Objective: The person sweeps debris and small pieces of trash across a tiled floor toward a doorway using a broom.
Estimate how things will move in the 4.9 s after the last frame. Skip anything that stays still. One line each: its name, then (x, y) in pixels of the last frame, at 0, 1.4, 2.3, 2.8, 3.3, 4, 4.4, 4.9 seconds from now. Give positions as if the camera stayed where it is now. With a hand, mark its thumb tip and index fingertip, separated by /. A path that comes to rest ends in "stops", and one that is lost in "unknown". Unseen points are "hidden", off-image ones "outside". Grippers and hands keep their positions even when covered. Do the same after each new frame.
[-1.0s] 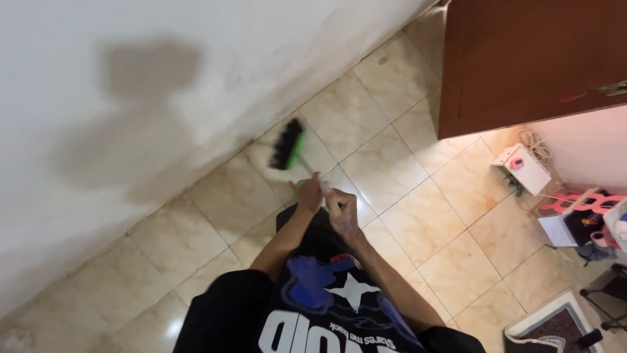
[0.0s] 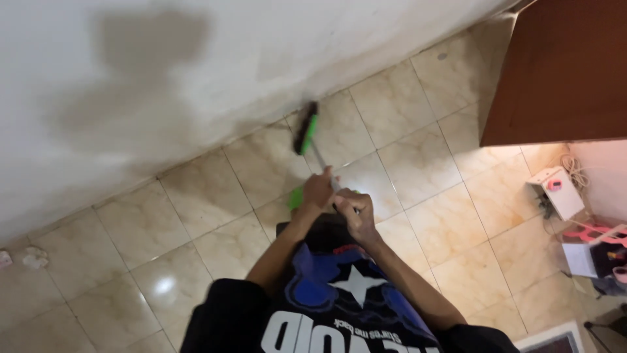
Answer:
green broom with black bristles: (309, 133) (306, 135) (256, 158) (258, 166) (277, 147) (313, 148) (327, 101) (349, 53)
left hand: (338, 178)/(331, 169) (334, 189)/(326, 172) (310, 185)/(299, 178) (297, 198)/(289, 185) (311, 187)/(304, 178) (325, 201)/(324, 183) (337, 161)/(334, 146) (343, 120)/(341, 109)
right hand: (338, 202)/(345, 215) (307, 212)/(323, 221) (298, 209)/(314, 216) (275, 228)/(289, 234) (279, 225)/(292, 230) (304, 215)/(315, 225) (332, 163)/(340, 176) (354, 112)/(361, 129)

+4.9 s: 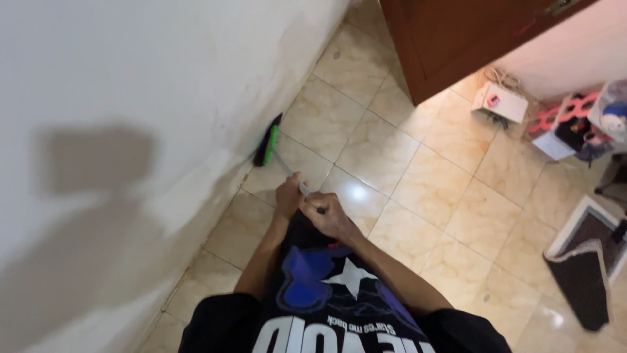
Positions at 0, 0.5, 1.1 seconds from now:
green broom with black bristles: (269, 144) (260, 137) (257, 137)
left hand: (308, 182)/(301, 174) (290, 181)/(285, 172) (295, 183)/(288, 172)
right hand: (304, 204)/(320, 211) (279, 196)/(295, 208) (276, 193)/(285, 206)

